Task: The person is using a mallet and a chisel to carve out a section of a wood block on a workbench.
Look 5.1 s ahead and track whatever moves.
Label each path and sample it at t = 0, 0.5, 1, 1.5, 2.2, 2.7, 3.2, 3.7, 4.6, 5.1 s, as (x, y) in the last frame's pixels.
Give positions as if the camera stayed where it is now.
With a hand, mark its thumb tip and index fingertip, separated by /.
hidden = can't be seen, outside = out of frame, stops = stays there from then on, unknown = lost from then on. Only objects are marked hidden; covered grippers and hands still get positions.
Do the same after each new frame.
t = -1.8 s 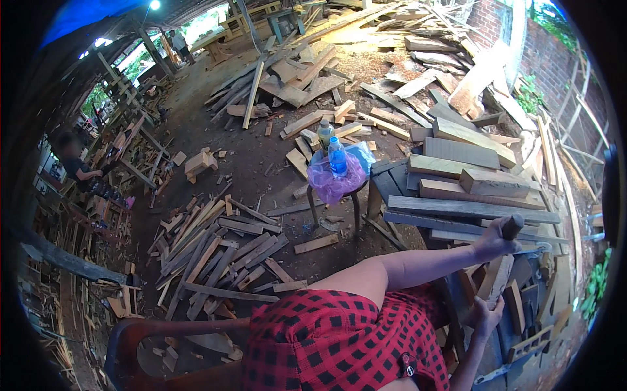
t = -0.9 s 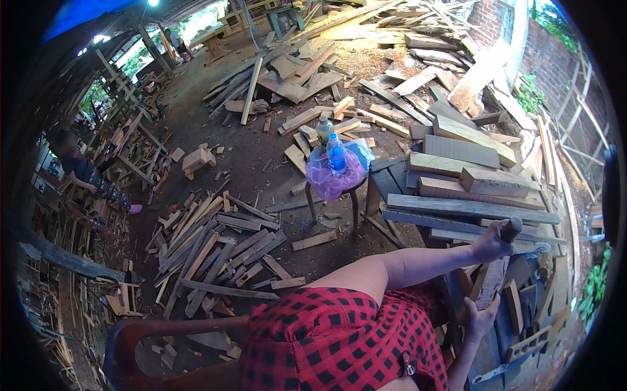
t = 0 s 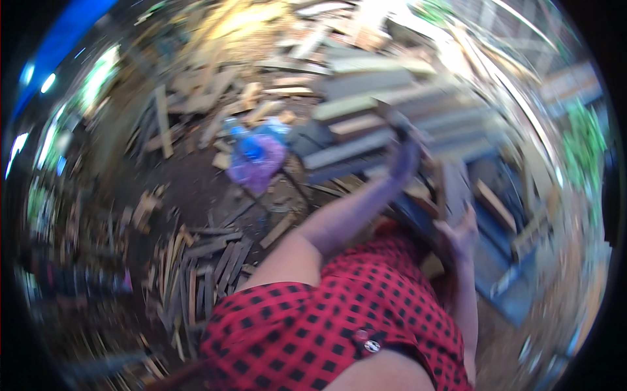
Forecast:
chisel with dark round handle: (404, 132) (460, 158) (455, 162) (416, 153) (476, 163) (473, 162) (471, 165) (472, 170) (463, 159) (477, 165)
rectangular wooden block mallet: (454, 194) (467, 214) (461, 218) (461, 218) (460, 219) (499, 205) (538, 182) (556, 191) (491, 215) (546, 220)
left hand: (417, 133)/(415, 133) (481, 159)/(473, 153) (469, 162)/(463, 156) (420, 121)/(413, 123) (491, 177)/(483, 175) (485, 172)/(479, 172) (483, 180)/(485, 171) (481, 185)/(485, 171) (479, 155)/(473, 150) (488, 180)/(482, 174)
right hand: (438, 224)/(465, 202) (461, 239)/(469, 221) (456, 237)/(463, 226) (455, 235)/(463, 225) (456, 236)/(462, 225) (492, 232)/(503, 210) (528, 216)/(551, 172) (538, 228)/(553, 178) (483, 243)/(496, 226) (530, 238)/(551, 203)

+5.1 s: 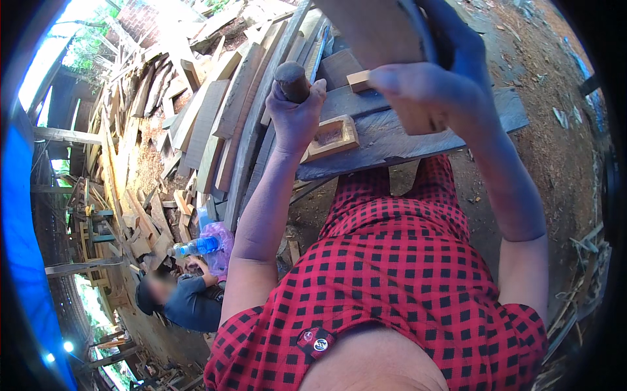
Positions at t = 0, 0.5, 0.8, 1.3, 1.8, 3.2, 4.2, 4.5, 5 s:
chisel with dark round handle: (297, 90) (289, 104) (285, 112) (282, 109) (279, 107) hidden (297, 131) (277, 129) (249, 128)
rectangular wooden block mallet: (387, 44) (289, 64) (242, 23) (209, 47) (320, 41) (279, 72) (264, 90) (273, 102) (268, 100)
left hand: (322, 84)/(310, 88) (312, 91)/(295, 78) (299, 96)/(291, 91) (288, 98)/(284, 97) (283, 85)/(277, 87) (311, 111)/(287, 88) (282, 106)/(278, 97) (278, 110)/(259, 93) (264, 114)/(247, 103)
right hand: (383, 92)/(378, 20) (344, 112)/(321, 50) (285, 99)/(278, 27) (267, 117)/(249, 56) (366, 115)/(337, 26) (331, 122)/(306, 51) (301, 135)/(297, 89) (305, 145)/(289, 82) (307, 139)/(297, 83)

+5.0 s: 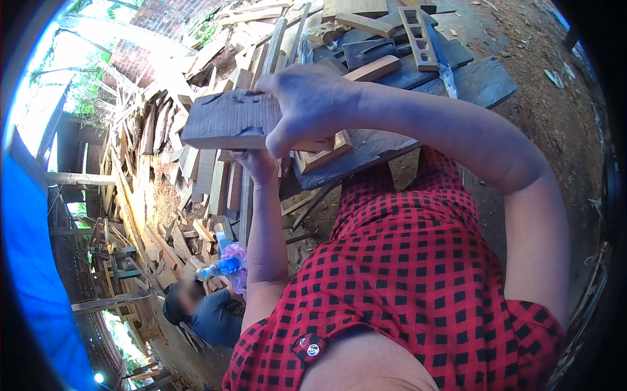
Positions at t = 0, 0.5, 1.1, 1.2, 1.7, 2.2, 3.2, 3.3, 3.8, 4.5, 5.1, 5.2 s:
chisel with dark round handle: (247, 149) (255, 140) (270, 118) (268, 114) (293, 133) (285, 133) (269, 132) (270, 132) (265, 130) (270, 135) (265, 135) (263, 136)
rectangular wooden block mallet: (250, 120) (324, 79) (295, 51) (261, 44) (220, 75) (260, 96) (237, 88) (180, 68) (344, 68) (391, 72) stops
left hand: (257, 134)/(241, 126) (234, 119)/(231, 128) (281, 99)/(275, 106) (281, 99)/(276, 106) (278, 99)/(272, 100) (271, 105)/(266, 111) (262, 115)/(258, 114) (267, 111)/(261, 110) (269, 112)/(261, 119) (263, 113)/(252, 118) stops
right hand: (288, 149)/(275, 101) (346, 112)/(348, 59) (322, 90)/(319, 37) (303, 99)/(296, 29) (272, 117)/(245, 56) (283, 128)/(274, 87) (271, 128)/(262, 77) (234, 119)/(232, 66) (363, 99)/(369, 61) (498, 334)/(313, 69) outside unknown

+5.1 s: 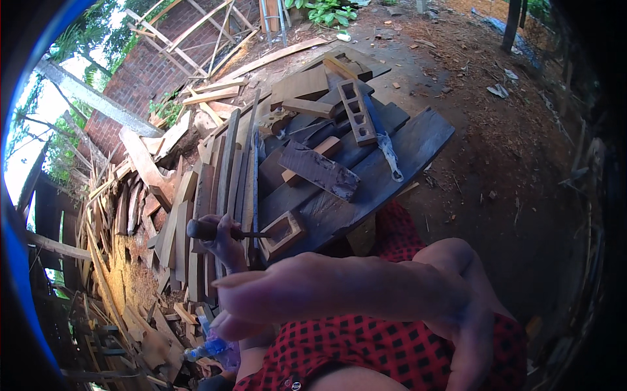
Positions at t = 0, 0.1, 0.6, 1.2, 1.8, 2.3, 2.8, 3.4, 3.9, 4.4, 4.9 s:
chisel with dark round handle: (229, 233) (228, 233) (227, 232) (225, 231) (225, 225) (228, 229) (226, 231) (222, 246) (216, 213) (227, 229) (226, 228)
rectangular wooden block mallet: (319, 170) (319, 170) (315, 171) (313, 168) (183, 222) (158, 216) (144, 199) (313, 165) (314, 166) (313, 165) (306, 165)
left hand: (227, 218)/(219, 221) (226, 216)/(218, 219) (227, 215)/(219, 219) (228, 213)/(223, 220) (237, 210)/(230, 209) (234, 215)/(229, 220) (232, 216)/(227, 221) (210, 232)/(208, 239) (208, 193)/(204, 197) (226, 209)/(220, 213) (230, 209)/(226, 217)
right hand: outside/(217, 280) outside/(227, 274) (323, 171)/(326, 147) (329, 191)/(331, 156) (218, 230)/(176, 193) (200, 235)/(171, 192) (205, 238)/(172, 181) (331, 185)/(326, 150) (334, 185)/(330, 153) (334, 186)/(330, 153) (321, 182)/(323, 149)

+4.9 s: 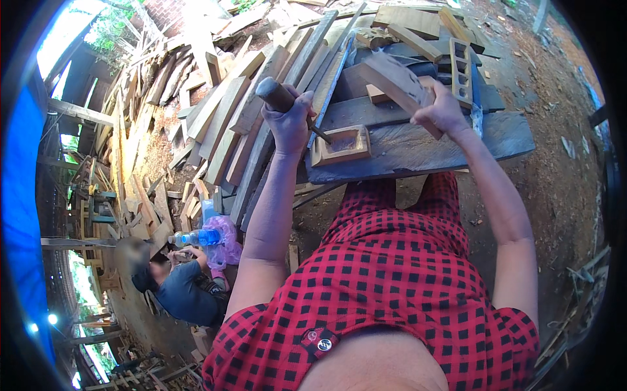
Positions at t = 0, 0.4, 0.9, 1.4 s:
chisel with dark round handle: (295, 111) (310, 128) (294, 106) (296, 113)
rectangular wooden block mallet: (402, 90) (278, 89) (311, 72) (420, 97)
right hand: (413, 114)/(425, 85) (327, 108)/(311, 49) (358, 105)/(350, 56) (427, 127)/(444, 97)

